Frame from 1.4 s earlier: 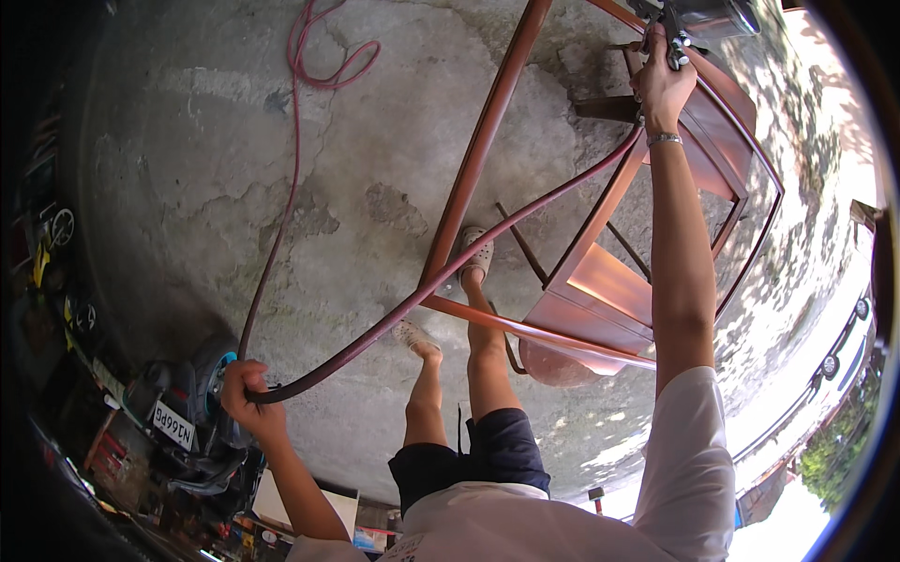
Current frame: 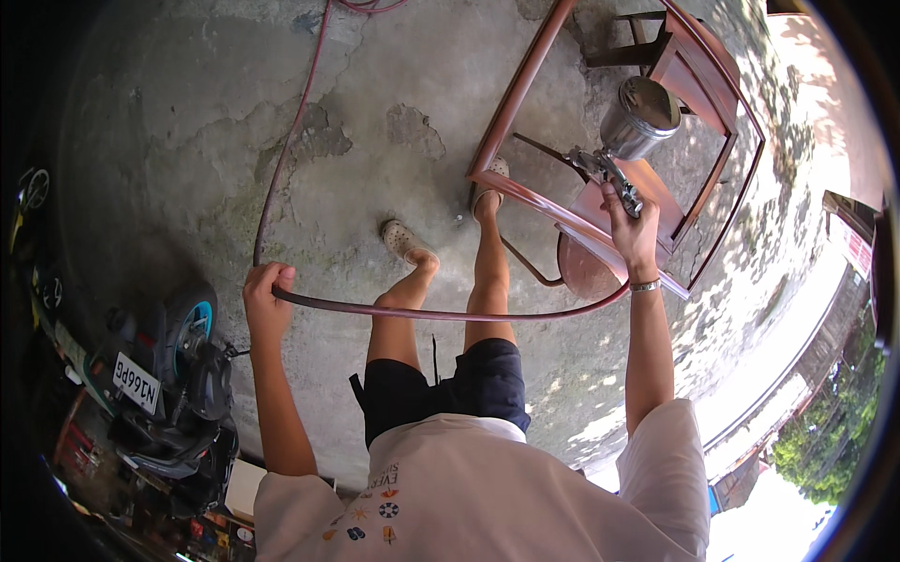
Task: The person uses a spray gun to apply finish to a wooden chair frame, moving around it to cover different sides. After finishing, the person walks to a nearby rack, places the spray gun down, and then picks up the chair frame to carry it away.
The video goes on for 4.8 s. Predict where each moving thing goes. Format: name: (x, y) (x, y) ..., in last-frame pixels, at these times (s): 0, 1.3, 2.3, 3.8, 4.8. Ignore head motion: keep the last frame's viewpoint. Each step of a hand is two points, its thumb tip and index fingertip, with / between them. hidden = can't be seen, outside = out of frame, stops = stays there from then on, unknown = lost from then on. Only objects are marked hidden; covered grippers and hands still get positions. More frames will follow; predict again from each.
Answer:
metal spray gun with cup: (623, 148) outside (633, 20) (499, 384) (553, 258)
long red air hose: (259, 247) (318, 152) (249, 229) (351, 250) (314, 186)
left hand: (292, 266)/(285, 274) (346, 172)/(341, 192) (265, 249)/(270, 261) (366, 347)/(358, 342) (317, 296)/(304, 295)
right hand: (605, 185)/(608, 193) outside (619, 46)/(627, 67) (462, 423)/(480, 407) (403, 477)/(451, 415)

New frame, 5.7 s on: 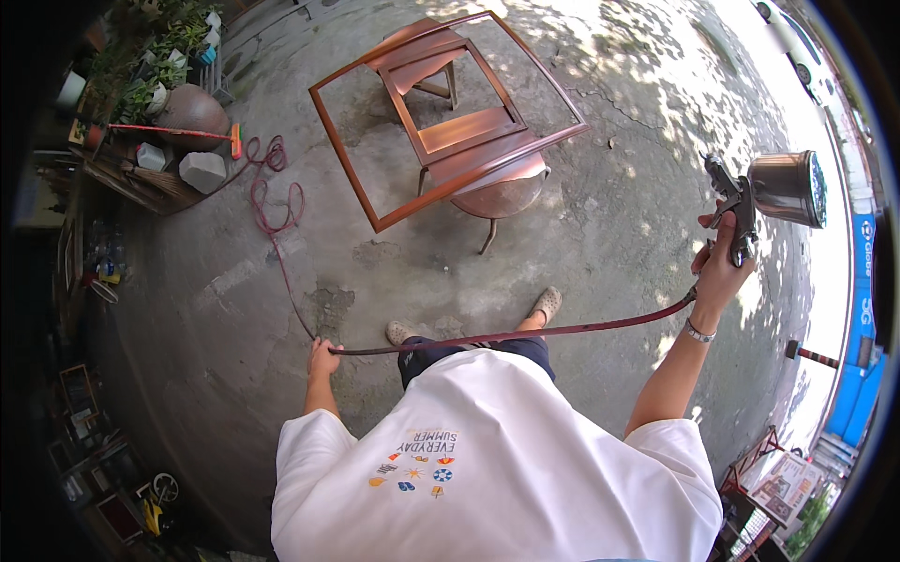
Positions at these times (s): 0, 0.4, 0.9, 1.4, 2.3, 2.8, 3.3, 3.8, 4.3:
metal spray gun with cup: (757, 197) (793, 170) (730, 48) outside (492, 8) (424, 89) (369, 155) (363, 152) (420, 133)
long red air hose: (301, 323) (462, 347) (549, 316) (617, 259) (640, 187) (617, 176) (594, 172) (601, 176) (616, 184)
left hand: (342, 346)/(332, 351) (512, 373)/(504, 382) (605, 308)/(603, 316) (636, 227)/(640, 237) (641, 163)/(648, 170) (618, 157)/(625, 160) (595, 158)/(605, 158) (606, 168)/(614, 164) (617, 172)/(625, 174)
right hand: (725, 208)/(715, 200) (777, 185)/(769, 180) (733, 68)/(723, 71) outside (519, 9)/(521, 13) (449, 80)/(453, 78) (382, 152)/(388, 145) (369, 162)/(376, 157) (438, 127)/(440, 126)

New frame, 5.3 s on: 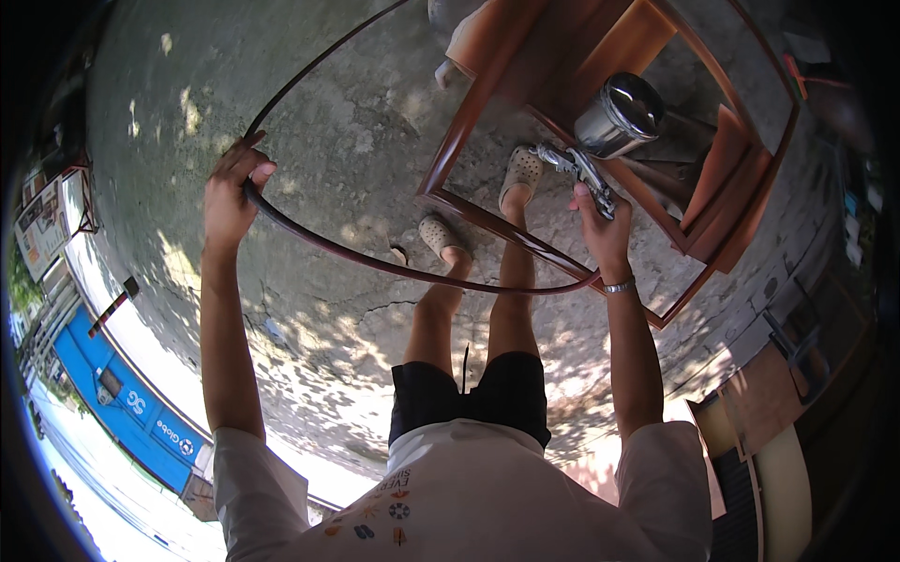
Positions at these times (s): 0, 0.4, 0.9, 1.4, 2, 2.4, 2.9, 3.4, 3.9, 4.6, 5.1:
metal spray gun with cup: (602, 140) (554, 204) (579, 131) outside outside outside (664, 58) (557, 199) (645, 31) outside hidden
long red air hose: (257, 124) (260, 137) (258, 124) (274, 54) (290, 16) (284, 36) (277, 64) (278, 110) (266, 92) (307, 64) (299, 91)
left hand: (275, 161)/(263, 162) (282, 181)/(269, 180) (283, 164)/(266, 172) (293, 85)/(278, 103) (289, 40)/(285, 55) (275, 50)/(276, 76) (285, 112)/(274, 117) (297, 165)/(284, 153) (290, 143)/(278, 141) (317, 99)/(318, 99) (317, 115)/(314, 124)
right hand: (575, 186)/(574, 191) (536, 252)/(539, 249) (566, 179)/(568, 183) (652, 16)/(650, 38) outside outside (646, 87)/(637, 100) (547, 248)/(552, 246) (628, 64)/(628, 84) outside outside

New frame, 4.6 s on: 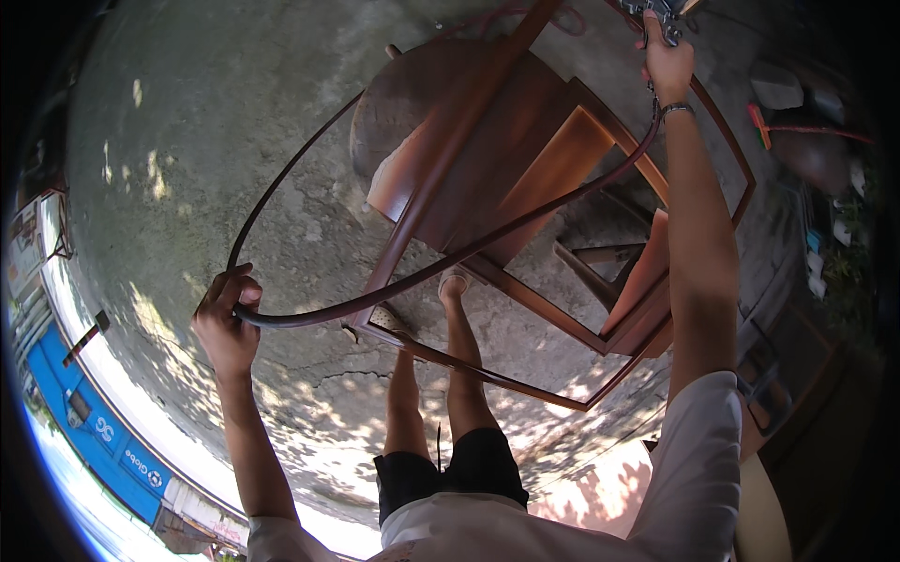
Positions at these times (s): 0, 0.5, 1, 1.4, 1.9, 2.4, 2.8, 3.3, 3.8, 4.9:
metal spray gun with cup: (664, 14) (661, 24) (515, 271) (416, 384) (509, 186) outside outside (502, 345) (56, 348) hidden
long red air hose: (236, 251) (236, 264) (220, 278) (217, 289) (188, 273) (181, 231) (201, 247) (244, 250) (141, 153) hidden
left hand: (249, 287)/(250, 288) (253, 292)/(252, 293) (246, 314)/(239, 307) (240, 325)/(234, 317) (212, 310)/(209, 305) (201, 282)/(205, 286) (206, 285)/(212, 292) (242, 314)/(233, 303) (129, 204)/(124, 202) unknown
right hand: (643, 12)/(642, 38) (640, 51)/(639, 81) (488, 330)/(502, 329) (406, 429)/(415, 423) (481, 240)/(501, 251) outside/(613, 34) outside/(636, 8) (395, 383)/(423, 368) (75, 407)/(100, 382) unknown

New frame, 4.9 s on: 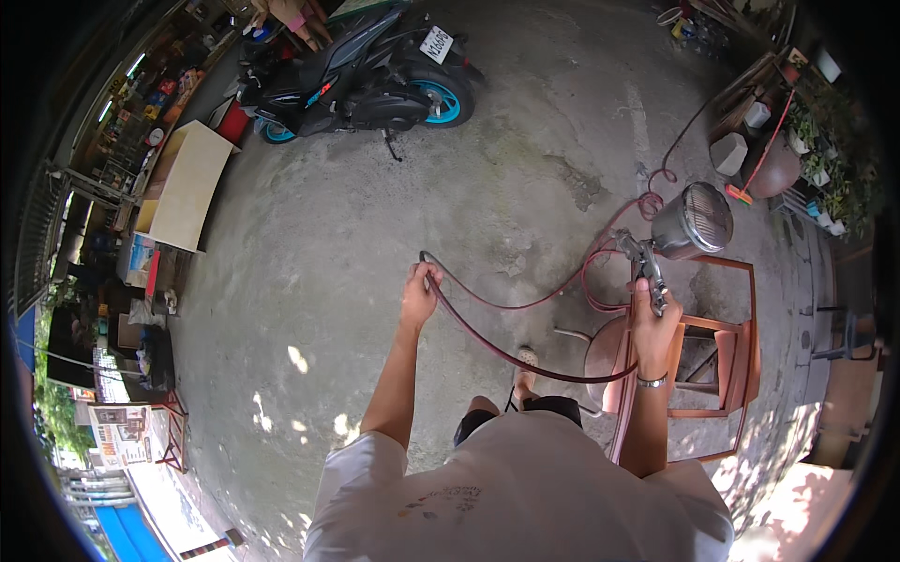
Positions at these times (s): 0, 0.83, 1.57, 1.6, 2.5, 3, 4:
metal spray gun with cup: (667, 244) (640, 58) outside outside outside outside outside
long red air hose: (471, 294) (381, 110) outside outside outside outside outside
left hand: (433, 280)/(429, 275) (506, 248)/(507, 262) (481, 107)/(482, 112) (485, 102)/(487, 107) (539, 25)/(540, 33) outside/(609, 10) outside
right hand: (638, 280)/(639, 299) (615, 68)/(618, 85) (612, 6)/(610, 15) (615, 5)/(613, 14) outside outside outside

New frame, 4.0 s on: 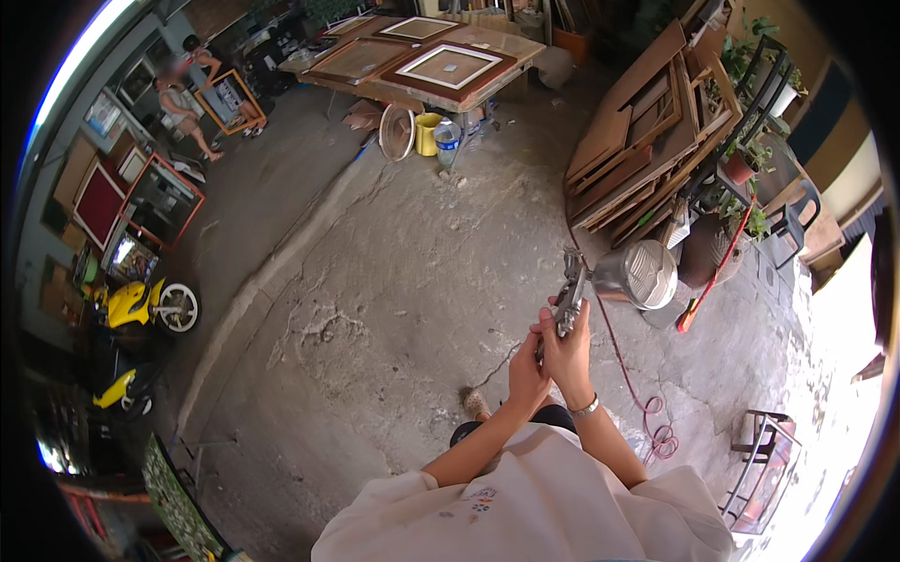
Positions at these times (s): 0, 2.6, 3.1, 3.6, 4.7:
metal spray gun with cup: (605, 280) (694, 119) (694, 121) (695, 119) (699, 111)
long red air hose: (630, 388) (623, 334) (626, 333) (572, 213) (572, 213)
left hand: (555, 348)/(549, 331) (668, 115)/(662, 115) (669, 119)/(666, 115) (654, 124)/(651, 116) (581, 285)/(579, 297)

